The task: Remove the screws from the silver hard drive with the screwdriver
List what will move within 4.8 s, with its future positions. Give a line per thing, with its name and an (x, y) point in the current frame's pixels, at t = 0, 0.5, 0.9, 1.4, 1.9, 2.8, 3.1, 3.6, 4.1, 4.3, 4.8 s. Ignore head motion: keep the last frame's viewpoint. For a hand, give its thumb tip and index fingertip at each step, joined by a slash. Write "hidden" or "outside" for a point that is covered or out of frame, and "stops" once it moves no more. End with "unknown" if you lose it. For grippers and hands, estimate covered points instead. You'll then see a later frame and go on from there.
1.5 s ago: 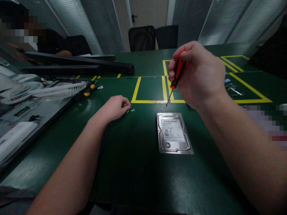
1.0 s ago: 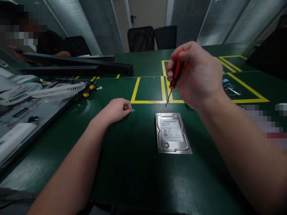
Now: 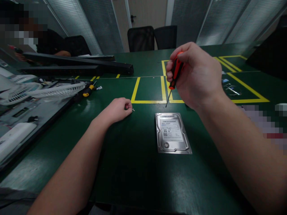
orange and black screwdriver: (174, 76) (174, 77) (170, 82) (169, 84) (169, 84) (169, 85) (168, 86) (167, 86) (163, 90) stops
small silver screw: (132, 109) (145, 111) (157, 113) stops
left hand: (131, 110)/(130, 111) (148, 111)/(148, 112) (156, 113)/(157, 115) (156, 112)/(158, 115) (157, 113)/(157, 115) (158, 113)/(158, 114) (158, 113)/(158, 114) (158, 112)/(158, 112) (156, 113)/(157, 112) stops
right hand: (175, 55)/(178, 60) (174, 53)/(177, 60) (167, 61)/(171, 66) (166, 63)/(168, 69) (166, 64)/(168, 69) (167, 65)/(169, 70) (164, 63)/(167, 70) (165, 64)/(167, 70) (162, 73)/(162, 76) (161, 70)/(161, 75) (162, 69)/(158, 77)

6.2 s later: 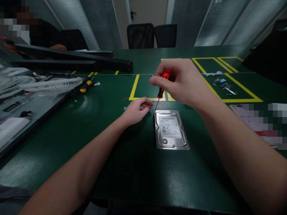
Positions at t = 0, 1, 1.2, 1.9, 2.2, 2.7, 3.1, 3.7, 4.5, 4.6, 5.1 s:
left hand: (148, 108)/(152, 106) (149, 109)/(153, 107) (149, 109)/(153, 107) (150, 108)/(152, 107) (150, 108)/(152, 107) (150, 109)/(153, 108) (150, 109)/(153, 107) (150, 110)/(154, 107) (183, 152)/(190, 138) (182, 153)/(190, 139) (182, 157)/(190, 139)
right hand: (148, 82)/(158, 83) (152, 78)/(151, 79) (151, 82)/(154, 82) (152, 77)/(153, 80) (152, 79)/(157, 79) (155, 77)/(159, 78) (152, 75)/(154, 79) (150, 80)/(160, 78) stops

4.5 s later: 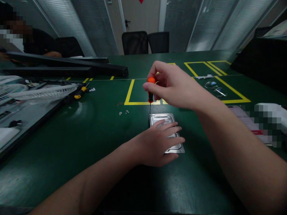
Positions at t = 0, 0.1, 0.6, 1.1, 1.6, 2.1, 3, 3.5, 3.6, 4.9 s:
left hand: (177, 155)/(185, 141) (177, 156)/(185, 141) (177, 161)/(183, 142) (150, 122)/(148, 110) (153, 124)/(150, 117) stops
right hand: (142, 87)/(150, 84) (142, 87)/(150, 84) (142, 87)/(149, 84) (140, 85)/(142, 85) (143, 82)/(142, 83) (146, 78)/(144, 84) (143, 79)/(148, 85) (140, 75)/(145, 87) (142, 75)/(142, 86) (142, 84)/(145, 84)

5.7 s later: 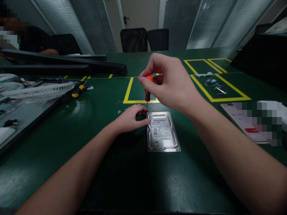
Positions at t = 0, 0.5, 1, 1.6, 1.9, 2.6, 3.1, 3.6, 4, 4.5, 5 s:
right hand: (139, 78)/(145, 80) (141, 72)/(140, 79) (140, 78)/(147, 78) (146, 76)/(141, 80) (141, 78)/(144, 81) (138, 81)/(143, 81) (142, 76)/(138, 81) (140, 79)/(143, 83) (138, 82)/(142, 85) (140, 80)/(137, 84) (140, 80)/(143, 83)

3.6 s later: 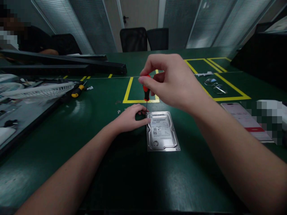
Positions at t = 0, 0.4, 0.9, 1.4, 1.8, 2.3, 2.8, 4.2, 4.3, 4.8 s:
right hand: (140, 78)/(143, 82) (138, 81)/(142, 84) (140, 79)/(137, 83) (140, 79)/(143, 81) (141, 75)/(138, 83) (137, 81)/(141, 84) (140, 80)/(142, 82) (145, 74)/(139, 83) (146, 75)/(138, 82) (140, 83)/(144, 84)

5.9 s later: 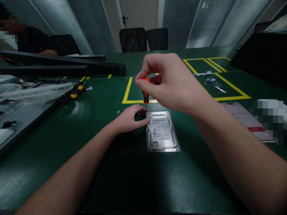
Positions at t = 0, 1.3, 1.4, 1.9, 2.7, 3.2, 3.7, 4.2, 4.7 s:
right hand: (139, 81)/(142, 84) (138, 83)/(143, 83) (137, 80)/(141, 83) (139, 79)/(138, 85) (140, 77)/(137, 87) (138, 79)/(139, 84) (138, 78)/(140, 83) (140, 78)/(140, 82) (138, 80)/(144, 81)

